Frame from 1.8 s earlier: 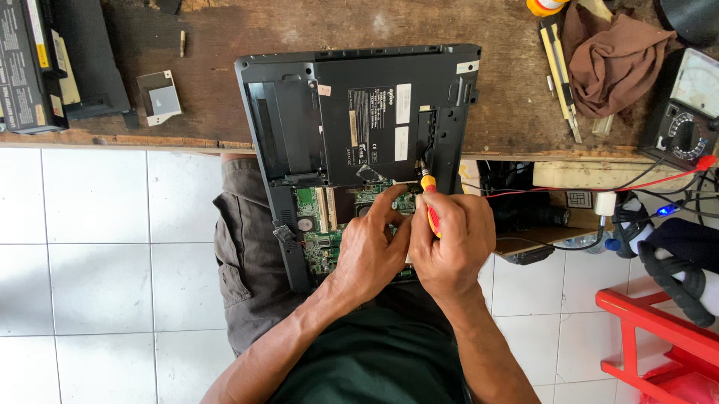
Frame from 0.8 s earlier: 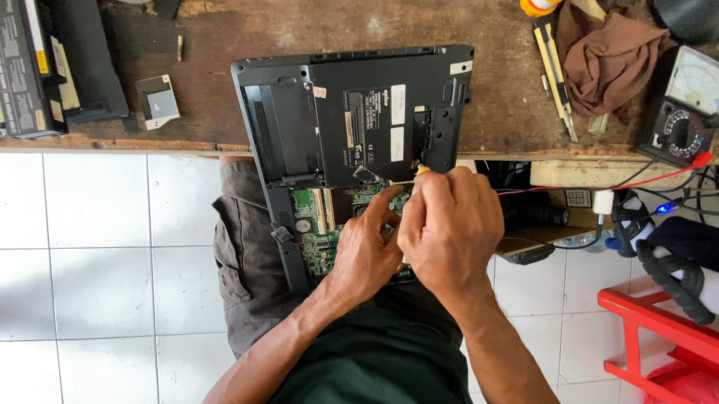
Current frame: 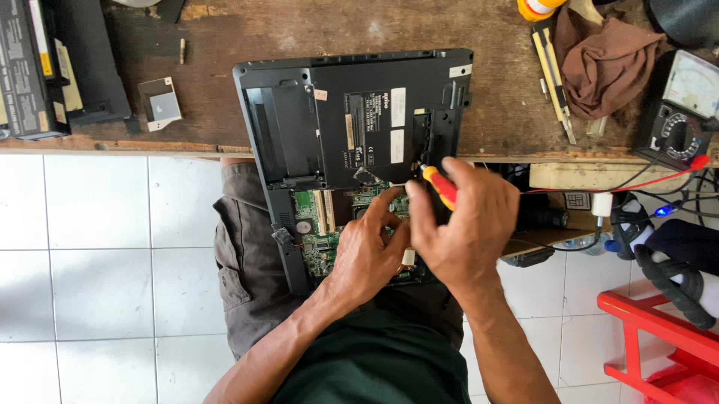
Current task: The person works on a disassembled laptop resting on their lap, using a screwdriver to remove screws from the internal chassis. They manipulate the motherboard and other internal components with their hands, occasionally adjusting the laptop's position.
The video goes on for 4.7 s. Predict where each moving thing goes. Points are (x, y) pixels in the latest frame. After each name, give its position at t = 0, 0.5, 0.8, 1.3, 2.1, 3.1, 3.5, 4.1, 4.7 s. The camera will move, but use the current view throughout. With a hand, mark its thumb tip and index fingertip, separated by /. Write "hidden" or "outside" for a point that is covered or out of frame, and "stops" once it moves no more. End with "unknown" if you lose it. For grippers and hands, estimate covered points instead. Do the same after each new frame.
red and yellow screwdriver: (439, 185) (442, 197) (449, 202) (513, 126) (503, 97) stops
left hand: (408, 224)/(402, 186) (407, 223)/(401, 187) (410, 222)/(402, 186) (313, 147)/(295, 112) (305, 117)/(293, 63) (258, 128)/(244, 82) (263, 125)/(269, 98) (275, 150)/(285, 127) (272, 143)/(279, 132)
right hand: (413, 181)/(444, 159) (432, 194)/(443, 184) (442, 197)/(454, 191) (511, 137)/(511, 125) (408, 92)/(414, 39) (315, 121)/(322, 81) (316, 113)/(329, 89) (321, 111)/(336, 97) (315, 112)/(329, 99)

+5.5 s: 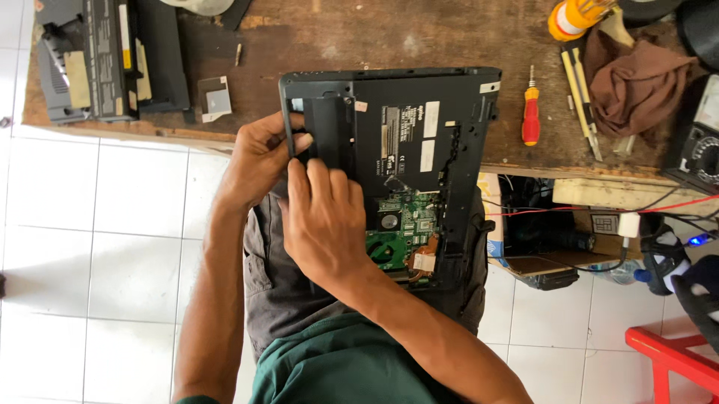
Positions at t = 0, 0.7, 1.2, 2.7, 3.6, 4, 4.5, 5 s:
black laptop with exposed motherboard: (385, 183) (387, 182) (386, 182) (382, 180) (383, 108) (385, 91) (381, 77) (383, 78)
left hand: (315, 137)/(318, 125) (306, 143)/(317, 129) (285, 157)/(246, 104) (299, 196)/(317, 195) (280, 127)/(277, 115) (327, 110)/(281, 80) (313, 97)/(285, 73) (311, 101)/(286, 74)
right hand: (285, 196)/(295, 159) (296, 183)/(305, 191) (296, 185)/(303, 193) (458, 199)/(463, 188) (469, 169)/(469, 155) (466, 163)/(472, 147) (472, 139)/(476, 128) (468, 139)/(472, 125)

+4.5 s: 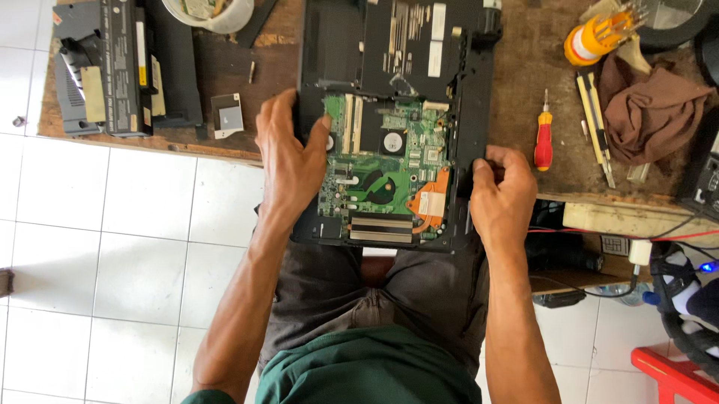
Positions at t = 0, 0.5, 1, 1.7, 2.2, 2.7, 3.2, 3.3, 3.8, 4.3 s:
black laptop with exposed motherboard: (393, 99) (395, 100) (397, 99) (399, 100) (396, 101) (395, 88) (418, 54) stops
red and yellow screwdriver: (544, 135) (544, 135) (544, 135) (551, 133) (518, 126) (516, 98) (534, 67) (554, 77) (531, 121) (518, 110)
left hand: (324, 117)/(298, 92) (322, 122)/(299, 95) (321, 123)/(296, 96) (442, 188)/(455, 150) (295, 175)/(289, 165) (301, 161)/(306, 163) (341, 121)/(314, 102) (356, 127)/(343, 89) (458, 132)/(485, 82) (472, 126)/(485, 93)
right hand: (483, 161)/(486, 150) (478, 162)/(483, 148) (479, 161)/(489, 145) (545, 151)/(562, 143) (509, 145)/(525, 137) (514, 122)/(520, 117) (532, 88)/(541, 81) (545, 97)/(560, 89) (532, 112)/(539, 112) (517, 97)/(527, 99)

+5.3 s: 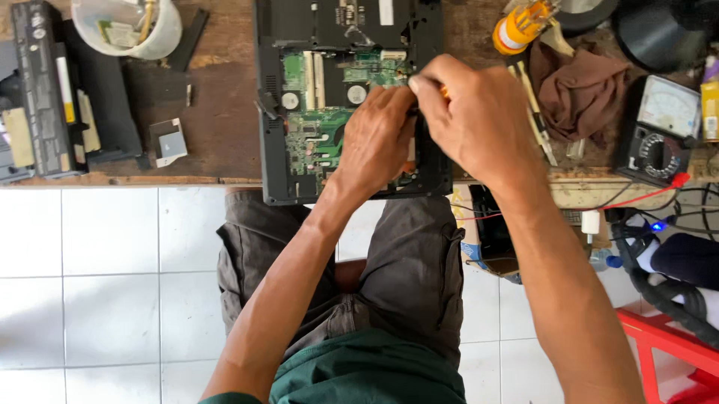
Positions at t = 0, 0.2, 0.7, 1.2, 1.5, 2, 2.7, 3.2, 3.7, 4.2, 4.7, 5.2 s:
black laptop with exposed motherboard: (352, 59) (352, 59) (352, 59) (352, 59) (352, 59) (352, 59) (352, 59) (352, 59) (352, 59) (352, 59) (353, 59) (349, 37)
red and yellow screwdriver: (444, 93) (435, 93) (445, 94) (441, 96) (444, 96) (436, 93) (464, 82) (489, 104) (487, 105) (493, 122) (459, 170) (457, 151)
left hand: (410, 115)/(408, 113) (412, 117)/(417, 104) (411, 123)/(417, 102) (403, 120)/(418, 96) (403, 121)/(418, 98) (406, 118)/(418, 98) (412, 119)/(420, 95) (401, 117)/(424, 100) (402, 124)/(426, 97) (401, 150)/(411, 119) (383, 207)/(378, 169) (379, 182)/(373, 144)
right hand: (416, 79)/(425, 88) (431, 107)/(426, 79) (417, 69)/(444, 89) (442, 107)/(436, 80) (431, 94)/(433, 76) (417, 109)/(428, 73) (463, 82)/(466, 61) (490, 99)/(501, 90) (491, 99)/(501, 91) (490, 111)/(498, 113) (448, 159)/(456, 166) (448, 141)/(454, 147)

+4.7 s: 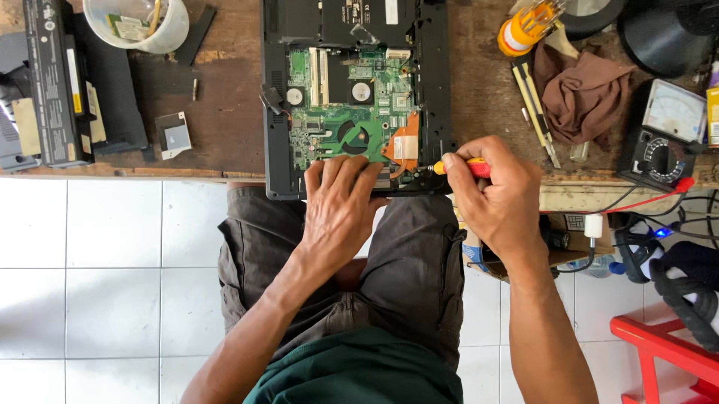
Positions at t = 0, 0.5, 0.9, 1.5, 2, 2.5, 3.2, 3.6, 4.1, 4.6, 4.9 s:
black laptop with exposed motherboard: (357, 56) (354, 34) stops
red and yellow screwdriver: (461, 167) (459, 148) (447, 137) (428, 127) (441, 131) (427, 124) (439, 128) stops
left hand: (384, 205)/(380, 166) (381, 179)/(376, 141) (406, 154)/(418, 114) (390, 145)/(410, 130) (395, 144)/(417, 122) (411, 142)/(412, 127) (394, 145)/(415, 121) (389, 153)/(416, 115) (398, 138)/(423, 113) (396, 143)/(417, 125) (402, 139)/(419, 117)
right hand: (450, 157)/(458, 164) (450, 138)/(456, 144) (431, 125)/(448, 125) (420, 136)/(422, 116) (432, 128)/(446, 121) (416, 134)/(418, 110) (418, 118)/(425, 119) (425, 130)/(427, 112) (427, 138)/(435, 107) (412, 114)/(445, 120) (407, 128)/(435, 102)

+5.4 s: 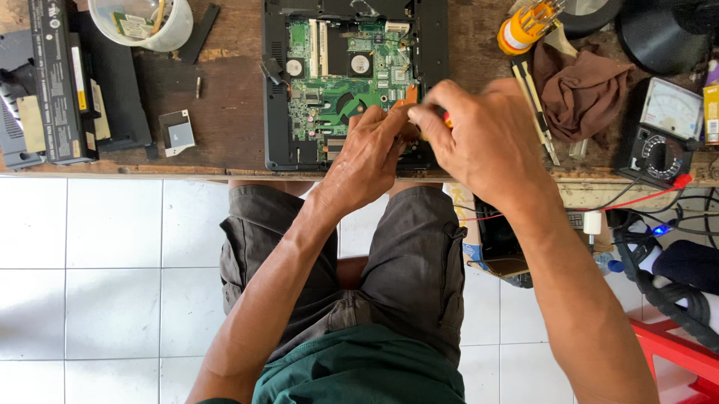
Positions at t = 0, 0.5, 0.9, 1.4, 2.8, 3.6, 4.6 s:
red and yellow screwdriver: (443, 120) (430, 121) (433, 124) (430, 125) (430, 123) (405, 104) hidden
left hand: (394, 142)/(411, 133) (403, 139)/(422, 111) (391, 145)/(415, 125) (394, 145)/(419, 113) (374, 120)/(386, 87) (371, 120)/(385, 82) (381, 123)/(377, 116)
right hand: (410, 108)/(433, 112) (419, 128)/(419, 107) (429, 137)/(424, 114) (414, 143)/(421, 89) (418, 131)/(418, 105) (394, 106)/(401, 89) (357, 93)/(409, 108)

